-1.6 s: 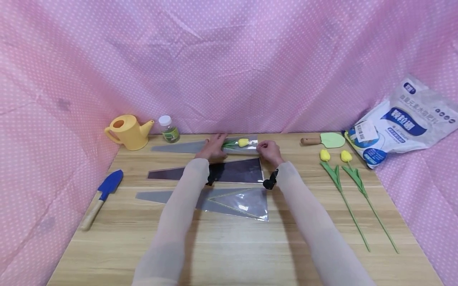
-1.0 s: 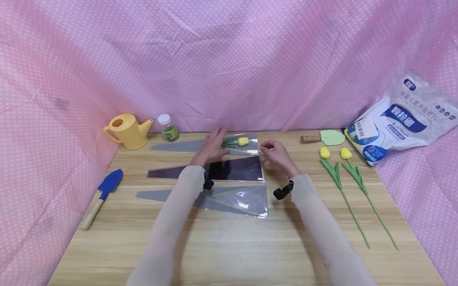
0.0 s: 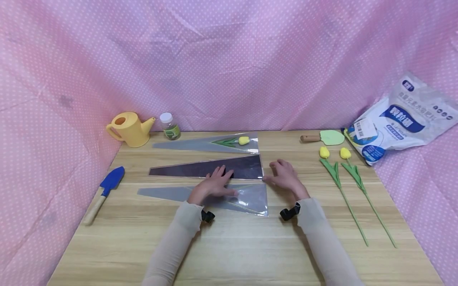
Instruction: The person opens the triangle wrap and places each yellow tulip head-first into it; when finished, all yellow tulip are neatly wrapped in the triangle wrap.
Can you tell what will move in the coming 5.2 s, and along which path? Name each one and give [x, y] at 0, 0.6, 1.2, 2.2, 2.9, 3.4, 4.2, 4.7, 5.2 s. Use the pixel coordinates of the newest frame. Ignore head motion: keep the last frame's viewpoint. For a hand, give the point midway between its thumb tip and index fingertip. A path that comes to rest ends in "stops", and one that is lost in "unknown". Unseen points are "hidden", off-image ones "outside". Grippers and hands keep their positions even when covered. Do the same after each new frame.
right hand: [267, 172] [263, 169] [258, 161] [259, 159] [253, 158] [254, 159] [256, 163] stops

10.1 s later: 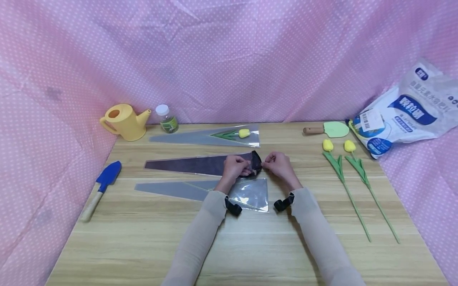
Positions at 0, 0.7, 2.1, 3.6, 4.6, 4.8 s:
yellow tulip with green stem: [343, 180] [343, 180] [343, 180] [343, 181] [336, 176] [333, 174]
right hand: [263, 165] [262, 163] [335, 166] [350, 194] [335, 188] [333, 186]

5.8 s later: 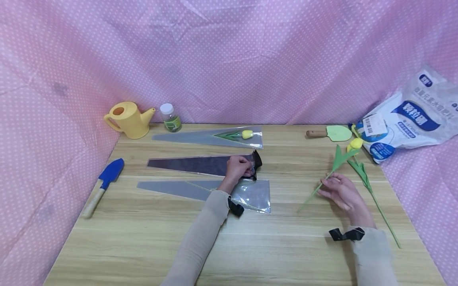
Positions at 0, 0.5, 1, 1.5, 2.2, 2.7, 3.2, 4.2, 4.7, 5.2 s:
yellow tulip with green stem: [331, 172] [330, 167] [324, 157] [313, 154] [309, 154] [303, 156] [291, 156] [285, 156] [275, 159] [273, 156]
left hand: [251, 165] [251, 165] [251, 166] [251, 166] [251, 165] [252, 160] stops
right hand: [326, 181] [323, 172] [314, 160] [302, 155] [296, 155] [291, 156] [283, 156] [285, 155] [274, 158] [288, 153]

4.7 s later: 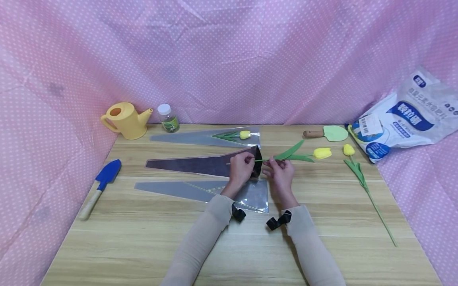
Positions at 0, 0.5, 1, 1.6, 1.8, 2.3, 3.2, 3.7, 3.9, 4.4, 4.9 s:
yellow tulip with green stem: [273, 159] [271, 156] [263, 158] [257, 160] [255, 158] [253, 158] [240, 162] stops
left hand: [253, 158] [251, 156] [252, 156] [254, 156] [253, 156] [252, 156] [255, 155] [255, 154] [256, 155] [259, 153] [243, 159]
right hand: [272, 158] [285, 153] [276, 155] [269, 157] [277, 152] [279, 154] [264, 157] [269, 158] stops

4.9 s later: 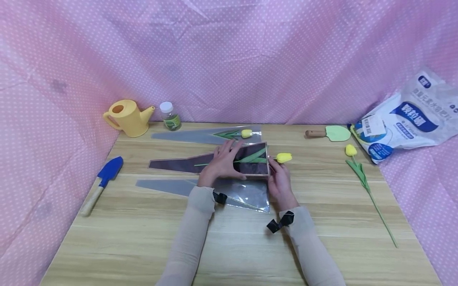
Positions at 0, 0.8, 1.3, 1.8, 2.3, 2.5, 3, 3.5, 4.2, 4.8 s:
yellow tulip with green stem: [240, 161] [244, 160] [243, 160] [240, 161] [236, 161] [234, 161] [224, 161] [216, 162] [208, 161] [206, 160]
left hand: [244, 158] [238, 159] [237, 156] [240, 158] [240, 157] [241, 157] [239, 156] [239, 155] [231, 155] [230, 154]
right hand: [270, 158] [275, 156] [283, 154] [286, 152] [286, 153] [284, 153] [278, 153] [273, 154] [264, 166] [260, 167]

